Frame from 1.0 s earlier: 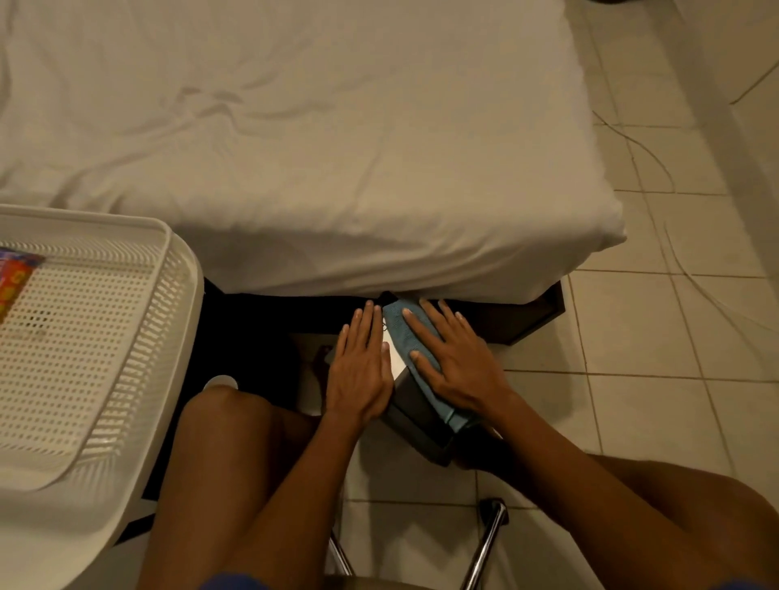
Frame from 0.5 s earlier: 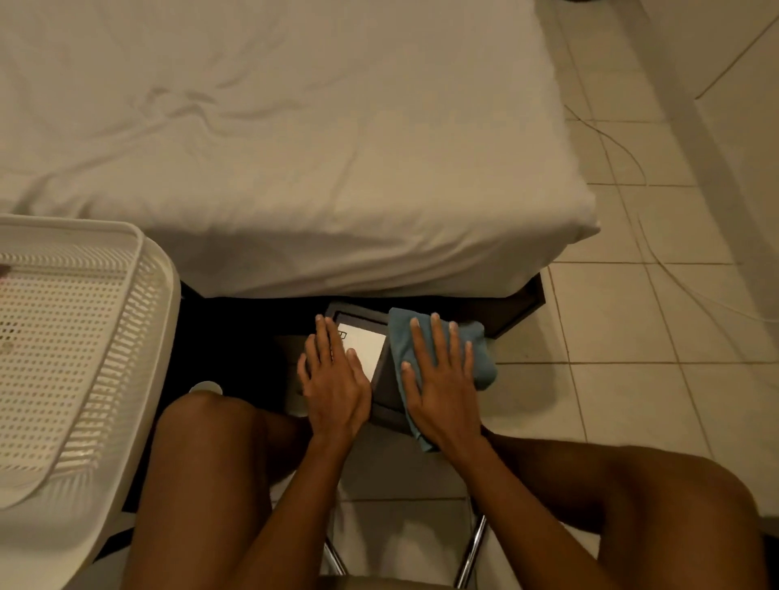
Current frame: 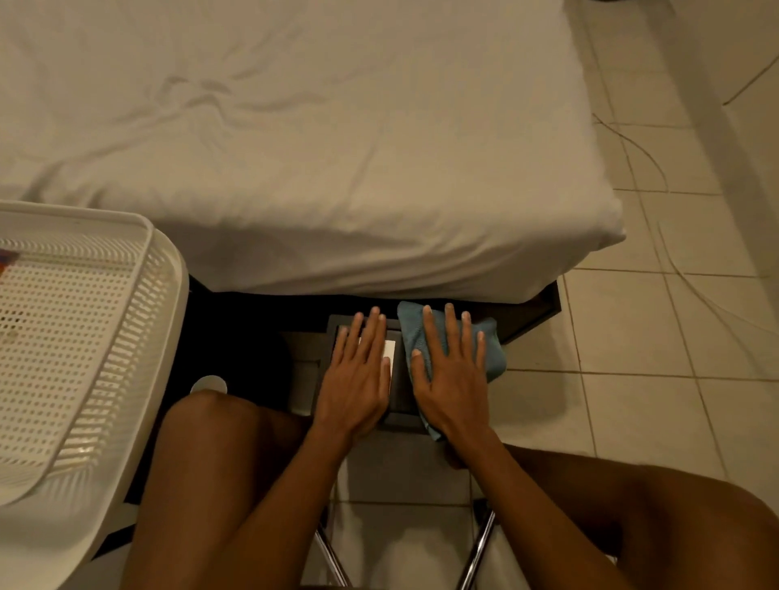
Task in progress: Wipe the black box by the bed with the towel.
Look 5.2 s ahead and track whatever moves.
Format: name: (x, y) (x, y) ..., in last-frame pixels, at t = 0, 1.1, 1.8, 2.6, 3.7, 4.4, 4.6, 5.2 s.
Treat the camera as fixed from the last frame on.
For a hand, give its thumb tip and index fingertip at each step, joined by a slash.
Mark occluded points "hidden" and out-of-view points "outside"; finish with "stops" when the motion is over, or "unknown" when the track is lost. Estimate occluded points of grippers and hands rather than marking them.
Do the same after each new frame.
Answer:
blue towel: (448, 358) (447, 363) (453, 372) (456, 359) (452, 372) (456, 367) (456, 374) (453, 374)
left hand: (385, 360)/(373, 318) (385, 351)/(369, 313) (385, 351)/(369, 313) (392, 345)/(382, 306) (395, 343)/(388, 306) (392, 341)/(390, 305) (392, 340)/(388, 305) (428, 329)/(412, 323)
right hand: (421, 350)/(435, 311) (413, 369)/(423, 318) (413, 378)/(423, 334) (427, 352)/(442, 308) (415, 359)/(435, 322) (421, 352)/(436, 312) (426, 361)/(426, 322) (481, 328)/(477, 340)

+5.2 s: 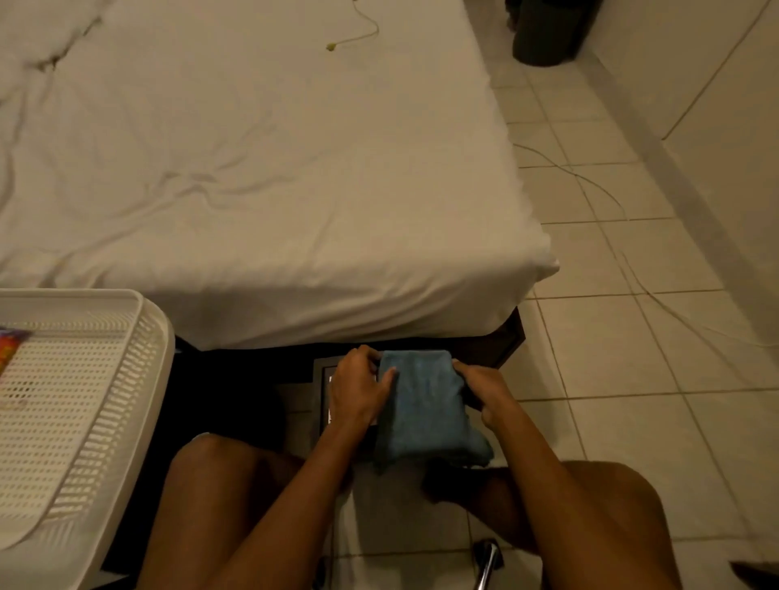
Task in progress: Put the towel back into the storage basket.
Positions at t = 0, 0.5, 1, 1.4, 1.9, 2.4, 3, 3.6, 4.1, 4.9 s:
blue towel: (424, 408) (433, 408) (433, 413) (411, 345) (387, 312) (322, 272) (296, 251) (210, 160) outside outside
left hand: (394, 366)/(379, 363) (392, 366)/(386, 364) (370, 375)/(384, 368) (295, 281)/(313, 273) (165, 122)/(194, 91) outside outside unknown
right hand: (447, 362)/(447, 374) (466, 386)/(466, 381) (491, 363)/(490, 355) (514, 304)/(504, 284) (585, 217)/(542, 200) (542, 95)/(522, 100) (549, 31)/(480, 20) outside outside outside

